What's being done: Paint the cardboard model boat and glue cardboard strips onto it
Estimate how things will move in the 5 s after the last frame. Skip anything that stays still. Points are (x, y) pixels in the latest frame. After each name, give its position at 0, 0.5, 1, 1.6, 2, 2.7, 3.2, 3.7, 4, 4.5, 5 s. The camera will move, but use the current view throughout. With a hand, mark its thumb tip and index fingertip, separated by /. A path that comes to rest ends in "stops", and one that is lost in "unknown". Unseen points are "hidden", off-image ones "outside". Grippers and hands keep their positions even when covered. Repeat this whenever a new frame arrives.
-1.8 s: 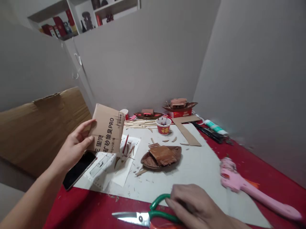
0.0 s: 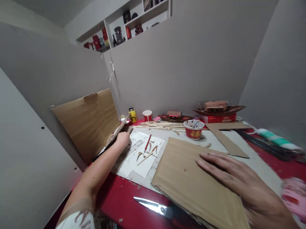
printed flat cardboard piece: hidden hidden (180, 190) (176, 210) (175, 213) (173, 210) (172, 209) (163, 173) (143, 147) (136, 140) (130, 135)
ribbed corrugated cardboard piece: hidden (124, 131) (135, 126) (147, 131) (163, 146) (149, 136) (148, 135) (112, 119) (105, 118) (128, 129) (175, 152)

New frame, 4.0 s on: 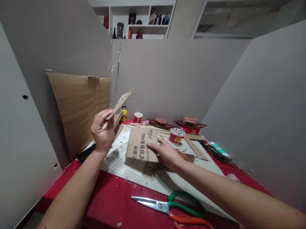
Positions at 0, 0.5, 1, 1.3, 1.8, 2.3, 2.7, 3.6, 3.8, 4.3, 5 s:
printed flat cardboard piece: (142, 144) (133, 138) (125, 132) stops
ribbed corrugated cardboard piece: (120, 105) (140, 123) (187, 152) (181, 167) (179, 166) (169, 149) (151, 132) (155, 139) (157, 140) (161, 145) (160, 145)
green and orange handled scissors: (170, 207) (170, 207) (170, 207) (170, 207) (170, 207) (170, 207) (180, 208) (206, 194) (202, 192) (188, 183) (187, 182)
left hand: (113, 117)/(114, 113) (129, 134)/(138, 131) (154, 144)/(155, 134) (176, 167)/(173, 164) (171, 165)/(170, 164) (169, 157)/(165, 154) (152, 142)/(148, 139) (158, 148)/(154, 144) (160, 150)/(156, 144) (164, 155)/(161, 154) (162, 154)/(160, 154)
right hand: (145, 142)/(146, 138) (151, 127)/(142, 133) (196, 153)/(190, 161) (192, 172)/(186, 173) (192, 169)/(181, 171) (187, 165)/(179, 169) (206, 224)/(184, 207) (207, 216)/(208, 210) (206, 213)/(200, 208) (190, 200)/(190, 199) (184, 190)/(192, 200)

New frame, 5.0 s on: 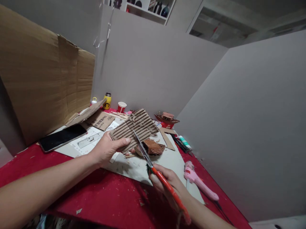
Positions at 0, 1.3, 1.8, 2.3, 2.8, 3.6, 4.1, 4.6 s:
ribbed corrugated cardboard piece: (133, 130) (130, 138) (123, 139) (113, 136) (111, 136) (138, 156) (191, 163) (217, 183)
green and orange handled scissors: (152, 167) (141, 155) (139, 153) (137, 152) (132, 149) (157, 143) (241, 157) (277, 180)
left hand: (133, 140)/(132, 140) (132, 138)/(133, 143) (128, 137)/(130, 138) (119, 137)/(121, 137) (117, 138)/(119, 136) (144, 169)/(140, 167) (173, 222)/(172, 201) outside/(171, 210)
right hand: (148, 174)/(154, 183) (140, 159)/(144, 170) (138, 155)/(141, 170) (138, 151)/(141, 170) (133, 147)/(133, 168) (143, 159)/(146, 155) (205, 163)/(204, 159) (236, 184)/(230, 177)

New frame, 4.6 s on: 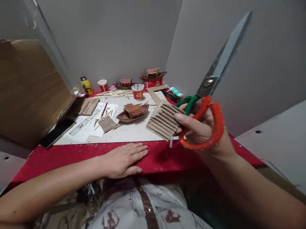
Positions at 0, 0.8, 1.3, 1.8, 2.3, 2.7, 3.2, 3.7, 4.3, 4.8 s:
ribbed corrugated cardboard piece: (165, 120) (140, 118) (143, 121) (140, 126) (134, 124) (130, 125) (119, 120) (105, 109) (119, 109) (122, 111)
green and orange handled scissors: (205, 94) (160, 95) (161, 100) (154, 104) (157, 107) (150, 109) (144, 117) (154, 107) stops
left hand: (142, 172)/(150, 154) (108, 149)/(111, 149) (124, 148)/(121, 150) unknown
right hand: (174, 114)/(179, 110) (143, 114)/(150, 109) (145, 117)/(150, 113) (141, 121)/(146, 118) (139, 125)/(145, 120) (138, 124)/(143, 121) (134, 131)/(138, 128) (151, 113)/(144, 120) (151, 113)/(145, 119) (148, 112)/(145, 120)

